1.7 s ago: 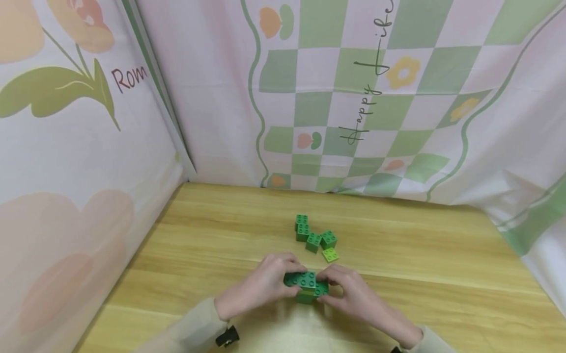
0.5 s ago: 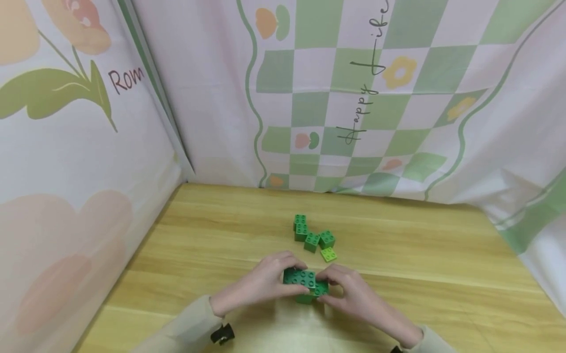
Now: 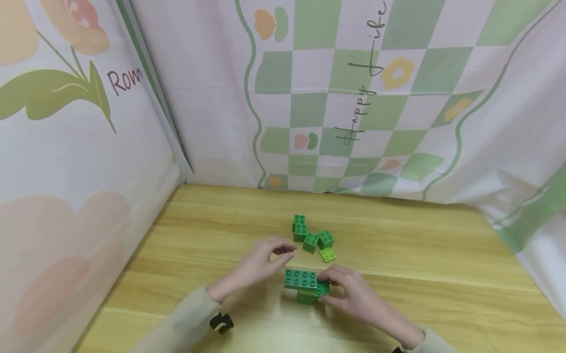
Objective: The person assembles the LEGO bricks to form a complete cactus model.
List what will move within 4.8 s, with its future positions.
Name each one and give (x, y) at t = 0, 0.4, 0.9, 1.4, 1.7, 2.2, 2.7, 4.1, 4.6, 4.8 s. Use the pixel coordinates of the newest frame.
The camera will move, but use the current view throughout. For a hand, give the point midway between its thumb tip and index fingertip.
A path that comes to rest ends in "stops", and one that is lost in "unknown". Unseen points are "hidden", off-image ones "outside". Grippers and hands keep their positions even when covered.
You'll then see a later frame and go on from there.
green 2x2 brick: (310, 242) (310, 242) (310, 242) (310, 242) (310, 242) (312, 241) (311, 240) (299, 244) (289, 247) (286, 251)
left hand: (307, 254) (306, 246) (306, 241) (314, 244) (317, 243) (321, 243) (325, 245) (311, 245) (302, 247) (299, 251)

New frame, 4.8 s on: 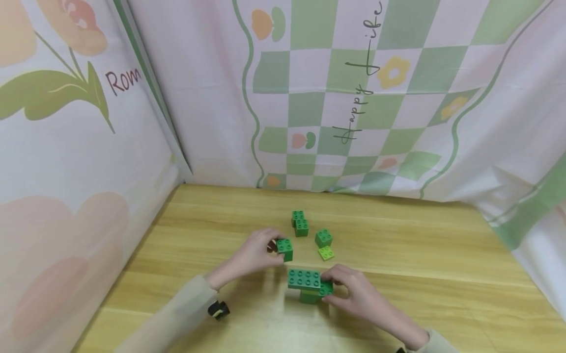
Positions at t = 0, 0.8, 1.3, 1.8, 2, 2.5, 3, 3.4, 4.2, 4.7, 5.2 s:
green 2x2 brick: (285, 249) (281, 254) (283, 258) (283, 262) (285, 265) (287, 269) stops
left hand: (297, 249) (293, 254) (295, 258) (296, 262) (297, 265) (299, 270) (301, 272) stops
right hand: (332, 290) (331, 289) (327, 283) (323, 281) stops

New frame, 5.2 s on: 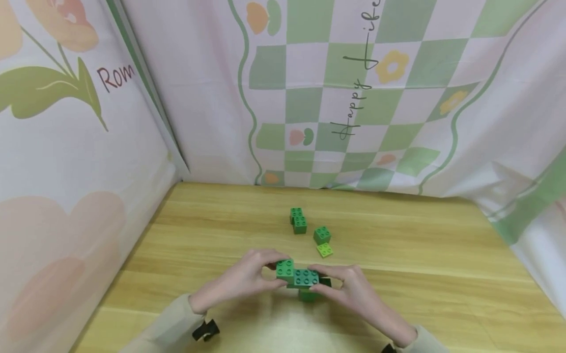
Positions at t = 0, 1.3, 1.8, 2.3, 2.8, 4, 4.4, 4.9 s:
left hand: (301, 274) (302, 274) (302, 275) (304, 277) (310, 281) stops
right hand: (320, 278) (321, 277) (320, 278) (321, 278) (321, 278) (343, 255) (344, 252) (337, 253)

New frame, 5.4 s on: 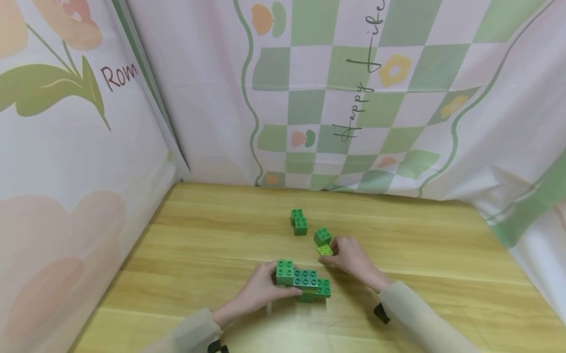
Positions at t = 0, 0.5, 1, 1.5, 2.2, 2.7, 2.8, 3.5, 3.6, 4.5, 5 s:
lime green 2x2 plate: (325, 250) (329, 255) (331, 261) (331, 267) (332, 278) (332, 284) stops
right hand: (338, 256) (343, 260) (346, 264) (345, 271) (345, 280) (345, 286) stops

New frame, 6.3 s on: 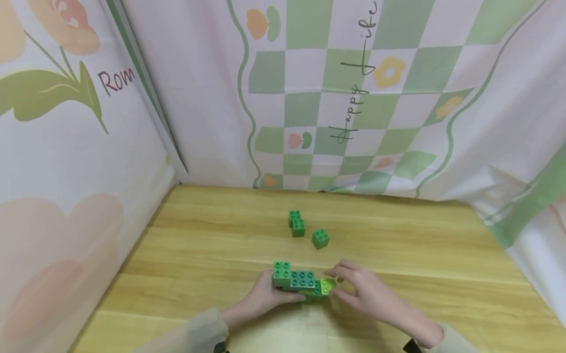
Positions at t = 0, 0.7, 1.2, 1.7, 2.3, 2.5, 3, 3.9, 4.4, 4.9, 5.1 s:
green 2x2 brick: (320, 238) (320, 238) (320, 238) (321, 237) (321, 238) (321, 239) (324, 244) (332, 257) (336, 264) (338, 273) (338, 275)
right hand: (339, 282) (343, 250) (338, 239) (332, 238) (332, 239) (332, 240) (334, 245) (342, 256) (348, 263) (350, 271) (351, 273)

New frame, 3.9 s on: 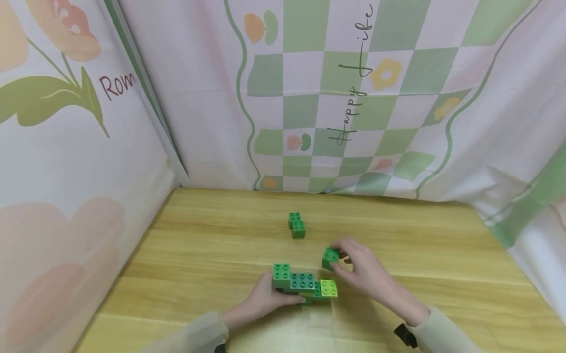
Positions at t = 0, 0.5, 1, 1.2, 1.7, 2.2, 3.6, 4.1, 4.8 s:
green 2x2 brick: (331, 258) (335, 265) (337, 274) (337, 276) (338, 280) stops
right hand: (342, 256) (348, 263) (349, 272) (350, 274) (350, 279) stops

